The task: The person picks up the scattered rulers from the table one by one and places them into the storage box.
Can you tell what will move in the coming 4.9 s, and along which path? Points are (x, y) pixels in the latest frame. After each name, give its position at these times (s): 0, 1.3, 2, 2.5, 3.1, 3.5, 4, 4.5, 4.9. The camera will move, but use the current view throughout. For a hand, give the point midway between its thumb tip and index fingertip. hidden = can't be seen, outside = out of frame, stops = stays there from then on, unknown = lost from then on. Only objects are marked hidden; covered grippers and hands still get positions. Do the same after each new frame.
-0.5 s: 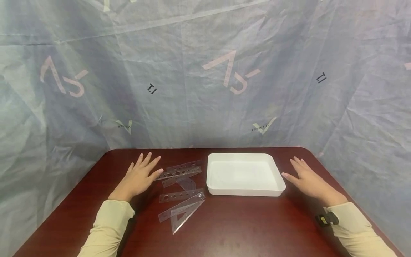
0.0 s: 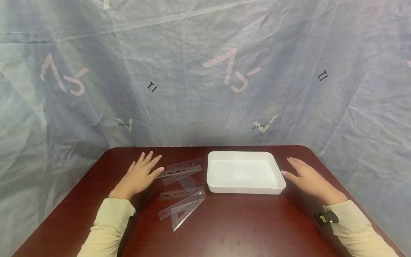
right hand: (285, 166) (276, 184) (282, 177) stops

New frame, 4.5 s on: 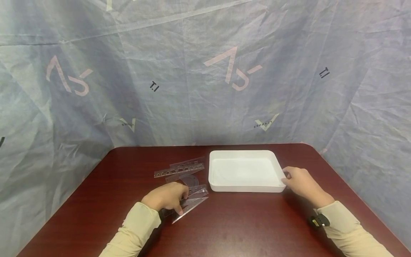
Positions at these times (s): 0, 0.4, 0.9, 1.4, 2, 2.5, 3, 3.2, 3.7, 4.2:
clear triangular set square: (186, 206) (185, 205) (185, 206) (186, 206) (185, 206) (184, 206) (181, 210) (180, 212) (181, 211) (183, 209)
right hand: (284, 176) (284, 178) (285, 178) (287, 179) (292, 184) stops

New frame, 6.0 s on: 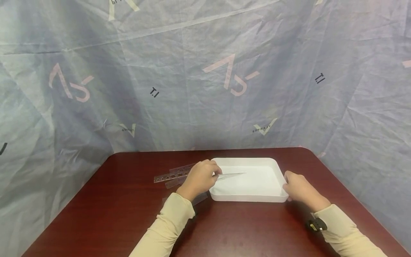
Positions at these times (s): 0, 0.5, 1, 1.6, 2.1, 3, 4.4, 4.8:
clear straight ruler: (197, 200) (197, 200) (197, 200) (197, 200) (197, 200) (197, 200) (187, 206) (187, 206)

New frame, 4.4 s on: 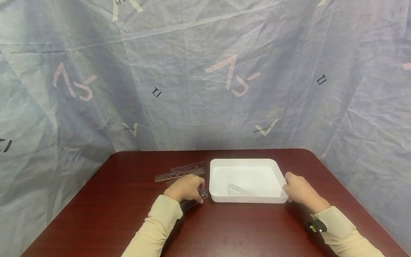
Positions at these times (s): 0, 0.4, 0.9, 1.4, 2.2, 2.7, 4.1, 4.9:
clear straight ruler: (187, 205) (188, 204) (187, 204) (187, 204) (187, 204) (188, 204) (195, 178) (193, 166)
left hand: (203, 198) (201, 200) (200, 200) (199, 199) (203, 196) (204, 198) (199, 181) (199, 165)

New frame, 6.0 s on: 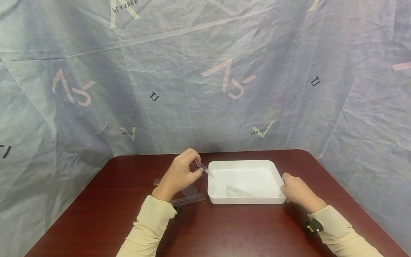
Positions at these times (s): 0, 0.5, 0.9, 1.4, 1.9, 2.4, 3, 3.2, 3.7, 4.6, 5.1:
clear straight ruler: (211, 173) (227, 187) (231, 189) (237, 192) stops
left hand: (200, 167) (209, 181) (215, 189) (220, 193) (219, 193) (215, 188) (202, 178) (199, 177) (193, 179) (190, 187) (193, 193)

